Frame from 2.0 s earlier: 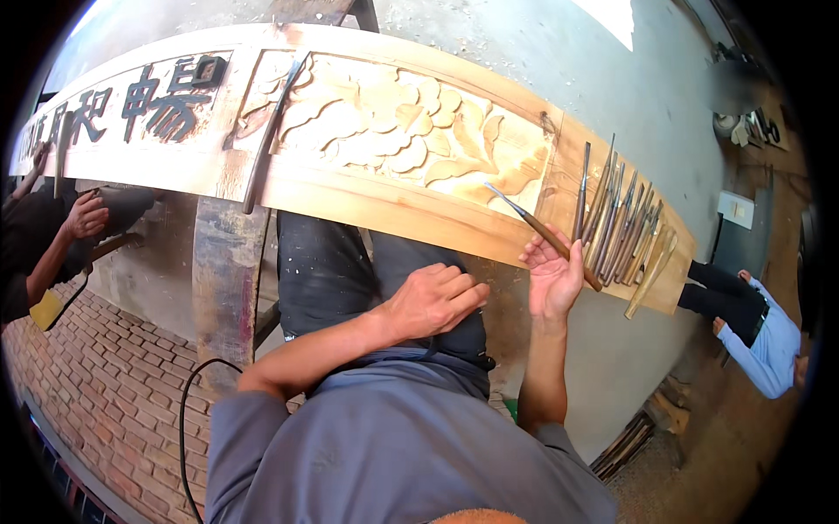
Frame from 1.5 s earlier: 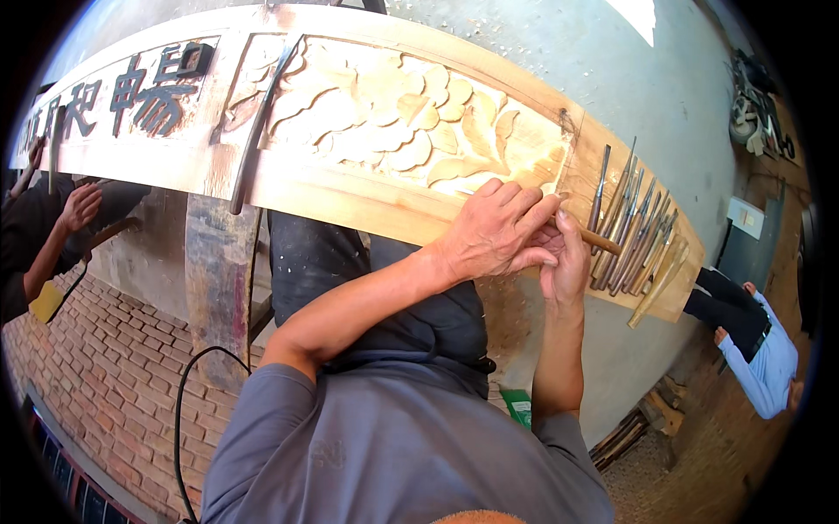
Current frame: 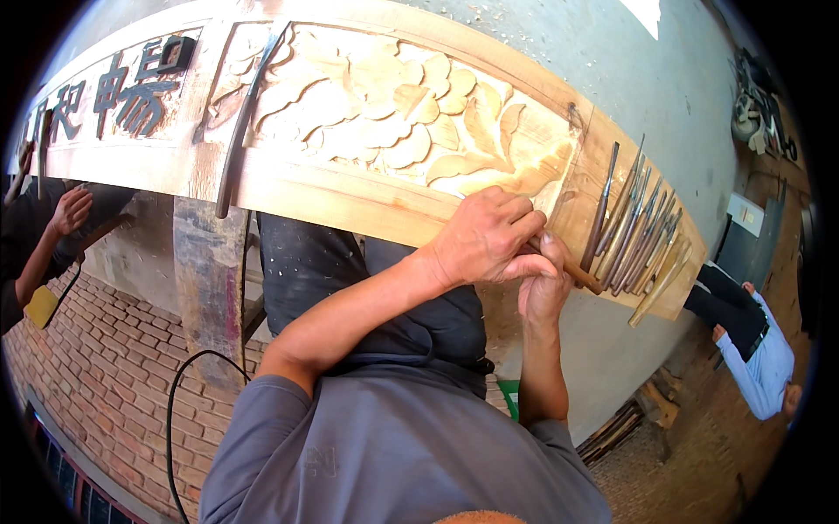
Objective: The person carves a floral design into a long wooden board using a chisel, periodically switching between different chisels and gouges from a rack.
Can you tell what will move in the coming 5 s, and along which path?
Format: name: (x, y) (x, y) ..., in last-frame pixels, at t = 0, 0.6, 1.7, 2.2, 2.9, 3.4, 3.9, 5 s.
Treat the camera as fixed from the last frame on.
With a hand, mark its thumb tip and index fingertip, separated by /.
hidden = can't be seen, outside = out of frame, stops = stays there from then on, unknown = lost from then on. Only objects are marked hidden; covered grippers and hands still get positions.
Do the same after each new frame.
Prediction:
wooden-handled carving chisel: (541, 249) (542, 252) (539, 236) (534, 236) (530, 236) (539, 248) (532, 245) (539, 296)
left hand: (548, 283)/(537, 225) (551, 275)/(542, 212) (557, 282)/(542, 221) (557, 274)/(540, 221) (557, 265)/(536, 211) (557, 301)/(555, 228) (552, 265)/(535, 209) (452, 276)/(460, 267)
right hand: (548, 237)/(527, 225) (551, 232)/(530, 220) (549, 231)/(530, 227) (545, 231)/(528, 222) (537, 226)/(521, 223) (568, 247)/(551, 240) (544, 233)/(525, 239) (545, 287)/(521, 282)

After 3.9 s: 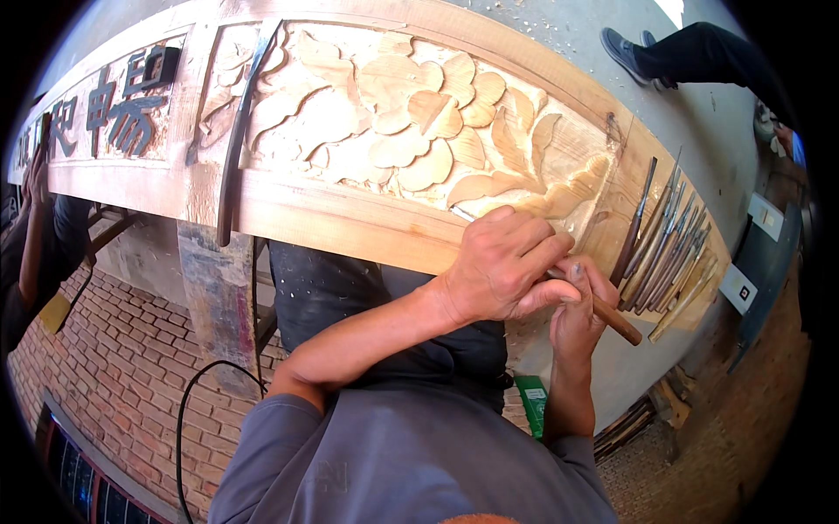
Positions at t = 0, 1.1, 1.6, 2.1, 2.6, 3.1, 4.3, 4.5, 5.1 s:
wooden-handled carving chisel: (556, 275) (560, 326) (567, 307) (596, 306) (517, 282) (428, 306) (429, 268) (394, 259) (347, 229)
left hand: (576, 303)/(562, 237) (469, 302)/(478, 297) (455, 312)/(442, 313) (424, 270)/(417, 260) (425, 259)/(417, 250) (417, 247)/(413, 242) (435, 295)/(431, 253) (416, 262)/(417, 242) (309, 284)/(335, 203)
right hand: (570, 262)/(548, 264) (566, 319)/(542, 310) (570, 302)/(556, 297) (568, 316)/(548, 318) (500, 294)/(500, 279) (416, 313)/(418, 302) (416, 274)/(411, 252) (366, 261)/(355, 235) (291, 253)/(300, 220)

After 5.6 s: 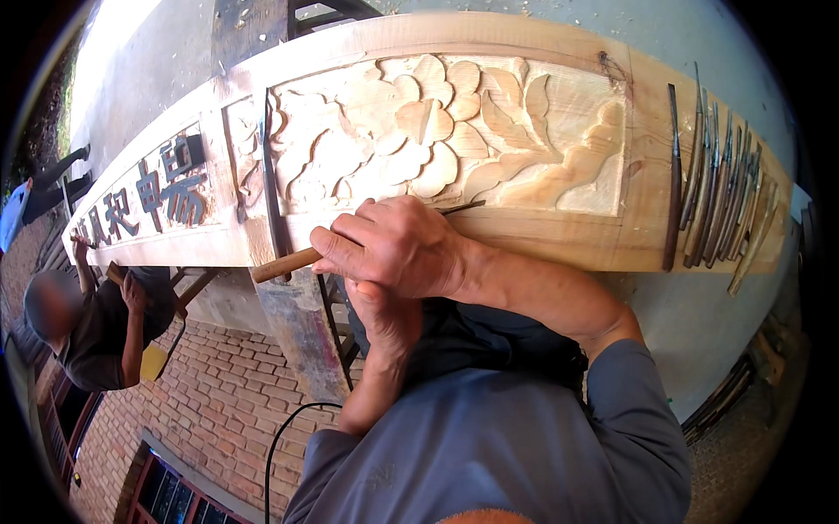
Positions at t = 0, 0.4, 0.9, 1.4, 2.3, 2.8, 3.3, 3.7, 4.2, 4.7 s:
wooden-handled carving chisel: (367, 240) (369, 237) (370, 235) (374, 233) (370, 242) (347, 242) (387, 205) (497, 239) (633, 241) (606, 332)
left hand: (348, 295)/(361, 219) (352, 281)/(361, 211) (354, 272)/(368, 211) (375, 263)/(372, 208) (358, 296)/(373, 228) (353, 276)/(358, 220) (433, 218)/(434, 192) (485, 265)/(474, 202) (578, 288)/(576, 248) (550, 265)/(566, 240)
right hand: (329, 273)/(330, 247) (334, 259)/(339, 246) (344, 256)/(345, 249) (350, 244)/(364, 247) (334, 272)/(327, 237) (319, 270)/(305, 241) (363, 221)/(355, 200) (459, 250)/(459, 190) (587, 218)/(575, 231) (626, 406)/(591, 349)

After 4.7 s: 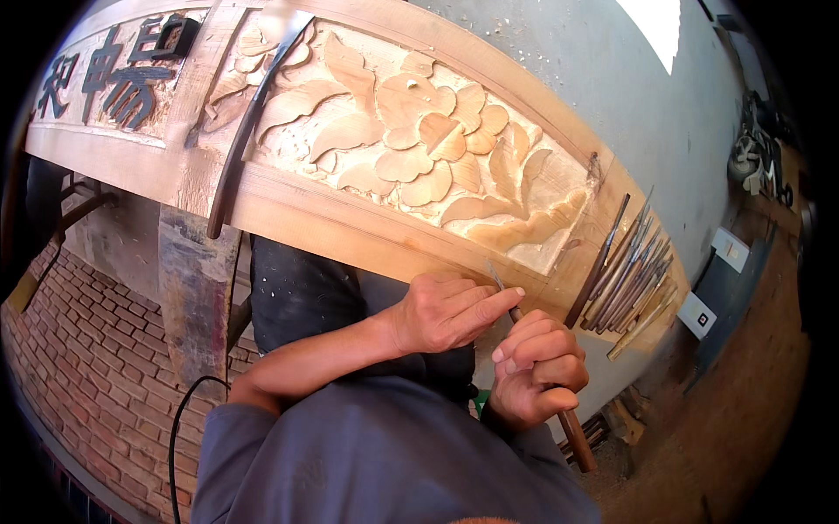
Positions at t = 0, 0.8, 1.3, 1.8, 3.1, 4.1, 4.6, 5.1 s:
wooden-handled carving chisel: (544, 367) (538, 339) (534, 338) (532, 327) (535, 322) (524, 340) (529, 315) (527, 325)
left hand: (487, 303)/(517, 287) (486, 292)/(505, 266) (491, 284)/(496, 264) (488, 281)/(492, 257) (478, 280)/(502, 258) (479, 283)/(488, 258) (475, 273)/(489, 255) (476, 281)/(498, 261)
right hand: (578, 419)/(531, 379) (579, 385)/(529, 345) (571, 358)/(522, 335) (597, 377)/(527, 343) (603, 357)/(534, 332) (565, 365)/(507, 336) (587, 327)/(524, 322) (592, 355)/(523, 337)

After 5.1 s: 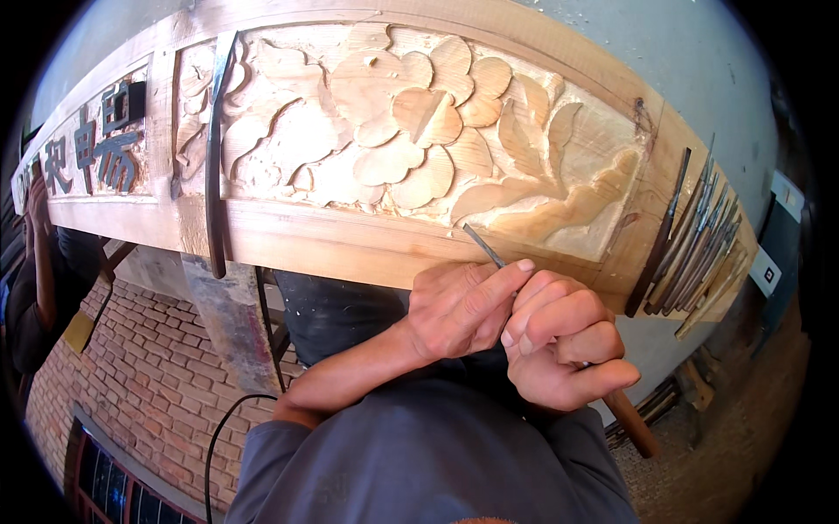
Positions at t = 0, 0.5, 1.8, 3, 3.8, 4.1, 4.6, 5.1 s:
wooden-handled carving chisel: (564, 342) (557, 337) (565, 340) (517, 342) (415, 305) (414, 295) (409, 283) (406, 276)
left hand: (507, 279)/(527, 259) (502, 273)/(514, 251) (512, 290)/(526, 261) outside/(308, 512) (350, 395)/(372, 268) (331, 375)/(372, 264) (312, 334)/(367, 251) (303, 300)/(359, 248)
right hand: (639, 387)/(557, 359) (635, 369)/(551, 352) (618, 412)/(552, 355) (444, 377)/(520, 318) (371, 365)/(401, 320) (368, 364)/(399, 316) (362, 352)/(393, 306) (352, 338)/(384, 294)

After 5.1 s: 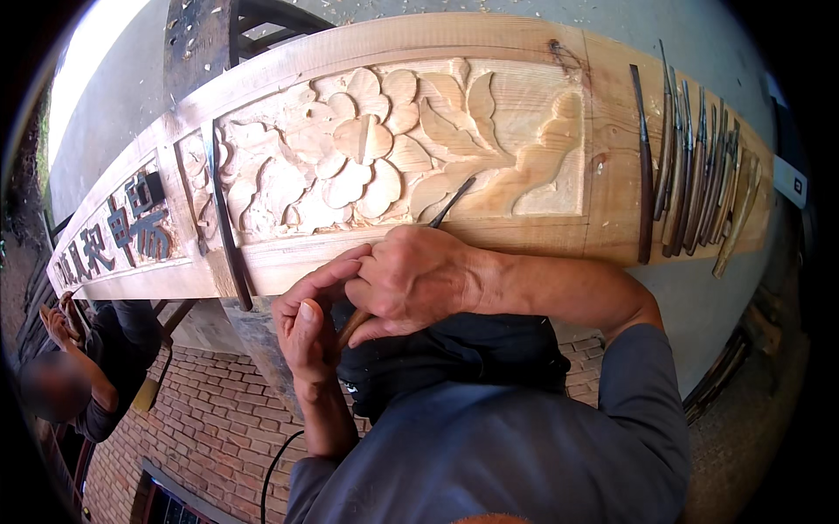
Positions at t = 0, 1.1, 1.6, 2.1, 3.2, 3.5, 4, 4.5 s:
wooden-handled carving chisel: (396, 275) (386, 271) (380, 262) (399, 267) (548, 235) (548, 195) (567, 183) (326, 194)
left hand: (302, 306)/(351, 261) (238, 314)/(320, 244) (242, 312)/(322, 235) (330, 342)/(355, 259) (355, 215)/(358, 211) outside unknown
right hand: (366, 341)/(383, 295) (348, 325)/(370, 284) (340, 318)/(357, 273) (361, 327)/(388, 285) (533, 210)/(557, 231) (533, 178)/(545, 187) (540, 163)/(545, 167) (237, 206)/(288, 165)

